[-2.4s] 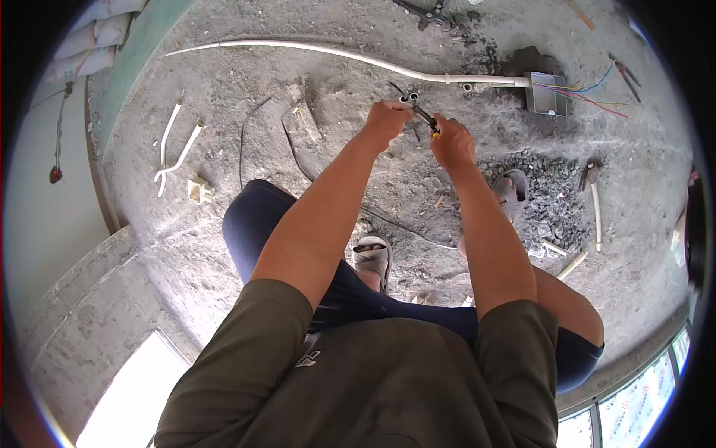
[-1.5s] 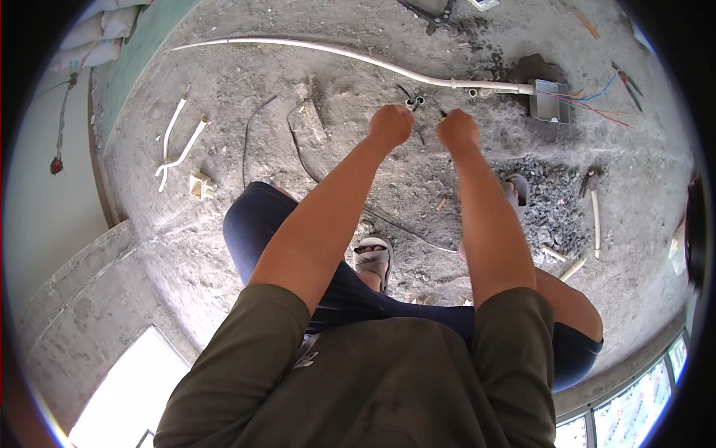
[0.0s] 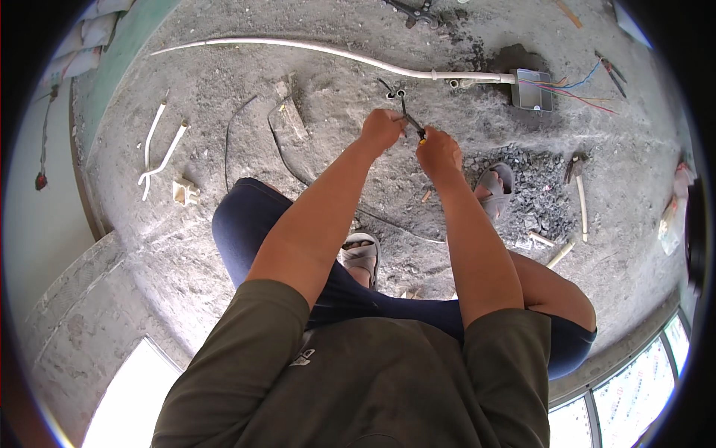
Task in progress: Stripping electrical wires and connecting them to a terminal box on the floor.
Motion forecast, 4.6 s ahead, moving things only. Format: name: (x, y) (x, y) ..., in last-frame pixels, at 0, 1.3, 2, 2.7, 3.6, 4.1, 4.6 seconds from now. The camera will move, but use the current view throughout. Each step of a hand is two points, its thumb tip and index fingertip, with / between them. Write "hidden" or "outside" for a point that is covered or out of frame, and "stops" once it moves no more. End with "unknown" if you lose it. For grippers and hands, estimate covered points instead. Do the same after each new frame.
yellow-handled pliers: (421, 133) (416, 138) (409, 143) (412, 153) (408, 155) (404, 145) (411, 126)
left hand: (406, 123)/(405, 129) (393, 119)/(391, 122) (394, 120)/(397, 125) (395, 119)/(400, 124) (392, 114)/(397, 123) stops
right hand: (426, 142)/(427, 137) (415, 148)/(416, 152) (408, 147)/(407, 153) (395, 139)/(401, 149) (393, 143)/(401, 152) (397, 141)/(397, 148) (412, 132)/(416, 133)

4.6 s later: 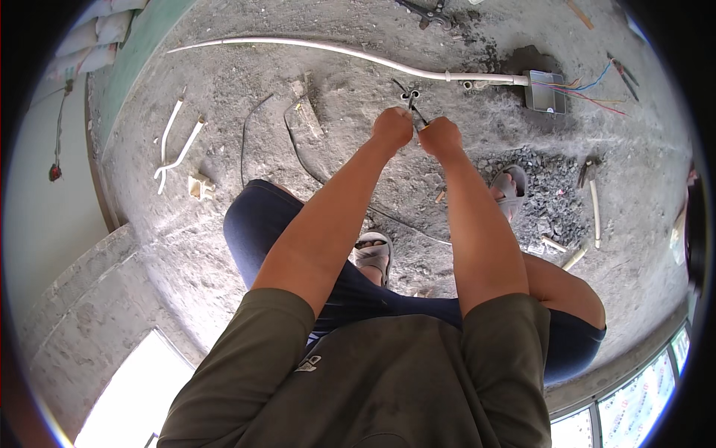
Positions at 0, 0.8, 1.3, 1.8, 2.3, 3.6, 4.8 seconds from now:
yellow-handled pliers: (426, 127) (437, 112) (454, 92) (479, 106) (564, 146) hidden hidden
left hand: (409, 116)/(407, 124) (419, 116)/(415, 122) (422, 122)/(419, 127) (414, 118)/(415, 119) (422, 109)/(423, 110) (427, 193)/(424, 195) (452, 182)/(447, 177)
right hand: (427, 132)/(431, 133) (442, 120)/(446, 118) (459, 102)/(460, 99) (479, 122)/(479, 110) (569, 156)/(552, 126) (530, 154)/(518, 156) (514, 154)/(510, 146)

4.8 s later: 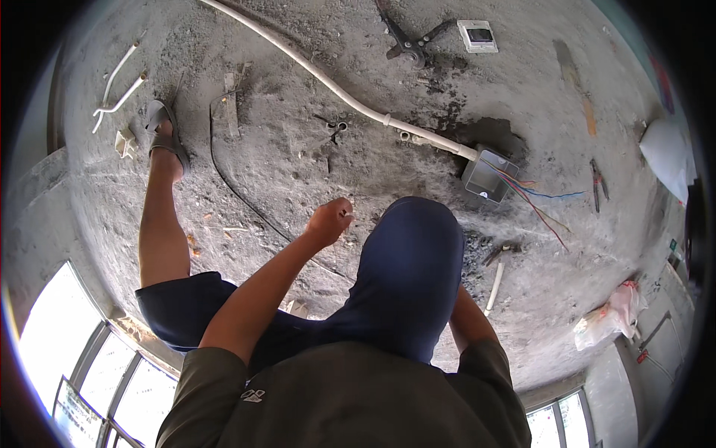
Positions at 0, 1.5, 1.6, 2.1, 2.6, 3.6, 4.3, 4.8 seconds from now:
long white conduit pipe: (309, 66) (321, 75) stops
left hand: (351, 218)/(348, 210) (426, 147)/(429, 134) (424, 147)/(427, 133) (439, 129)/(433, 124) (432, 135)/(432, 127) (436, 137)/(435, 131) (430, 138)/(435, 133) (428, 137)/(421, 128)
right hand: (422, 218)/(422, 208) (457, 149)/(460, 144) (457, 148)/(459, 144) (455, 148)/(458, 143) (455, 147)/(458, 142) (456, 148)/(458, 145) (460, 145)/(458, 145) (453, 178)/(457, 171)

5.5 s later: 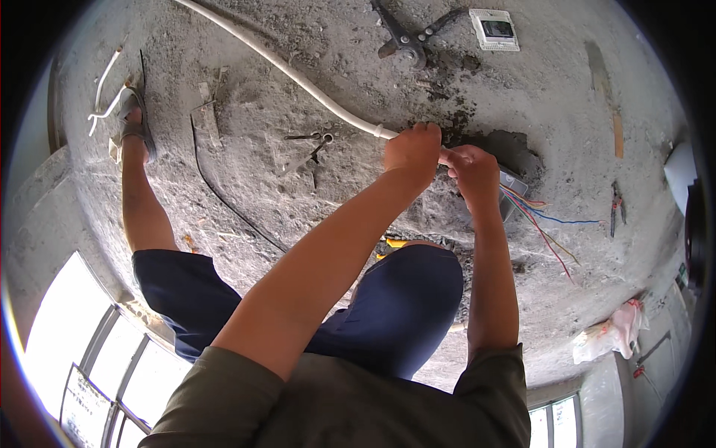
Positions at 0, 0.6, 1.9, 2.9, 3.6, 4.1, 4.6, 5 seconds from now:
gray metal terminal box: (507, 190) (507, 190) (497, 190) (496, 187) stops
left hand: (429, 149)/(426, 141) (439, 152)/(434, 144) (439, 154)/(431, 143) (436, 155)/(440, 143) (444, 154)/(445, 141) (442, 154)/(440, 145) (444, 154)/(440, 144) (443, 154)/(446, 145)
right hand: (443, 152)/(446, 157) (452, 140)/(459, 146) (494, 209)/(496, 198) (465, 197)/(468, 204) (481, 185)/(512, 165) (470, 197)/(504, 162) (457, 207)/(478, 183) (459, 203)/(473, 182)

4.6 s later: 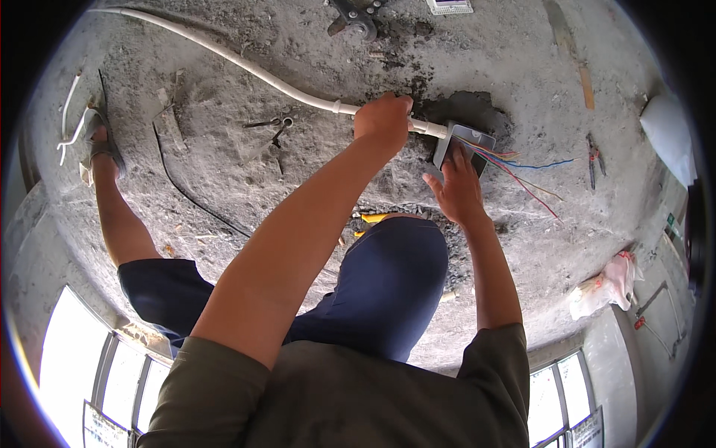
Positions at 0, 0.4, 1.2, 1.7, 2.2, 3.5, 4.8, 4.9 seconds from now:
gray metal terminal box: (464, 149) (464, 149) (458, 145) (456, 141) (453, 134) (461, 141) (466, 154) (466, 154)
left hand: (409, 123)/(404, 114) (407, 123)/(410, 114) (318, 136)/(317, 130) (257, 200)/(260, 195) (257, 242)/(260, 238) (262, 232)/(267, 230) (251, 226)/(257, 225) (250, 225)/(256, 224)
right hand: (429, 175)/(447, 149) (430, 171)/(443, 149) (426, 167)/(438, 146) (424, 162)/(434, 141) (423, 167)/(429, 136) (423, 164)/(435, 138) (432, 199)/(447, 180) (433, 201)/(448, 182)

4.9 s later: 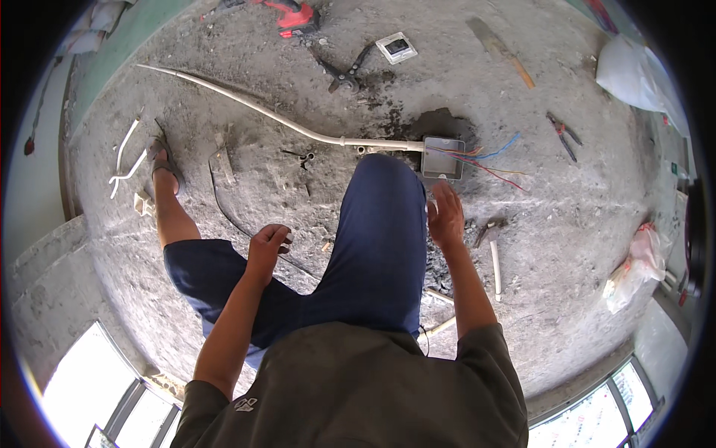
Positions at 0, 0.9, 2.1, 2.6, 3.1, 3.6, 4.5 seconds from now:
bunch of colored wires: (482, 160) (482, 160) (482, 160) (488, 161) (491, 162) (477, 163) (457, 141)
left hand: (284, 229)/(289, 230) (293, 229)/(298, 233) (301, 224)/(309, 221) (357, 159)/(360, 164) (412, 150)/(407, 148) (405, 143)/(406, 143) (405, 145)/(409, 142)
right hand: (428, 202)/(435, 183) (418, 167)/(427, 157) (422, 168)/(431, 155) (502, 157)/(505, 164) (476, 154)/(474, 150) (460, 154)/(462, 151) (436, 138)/(442, 131)

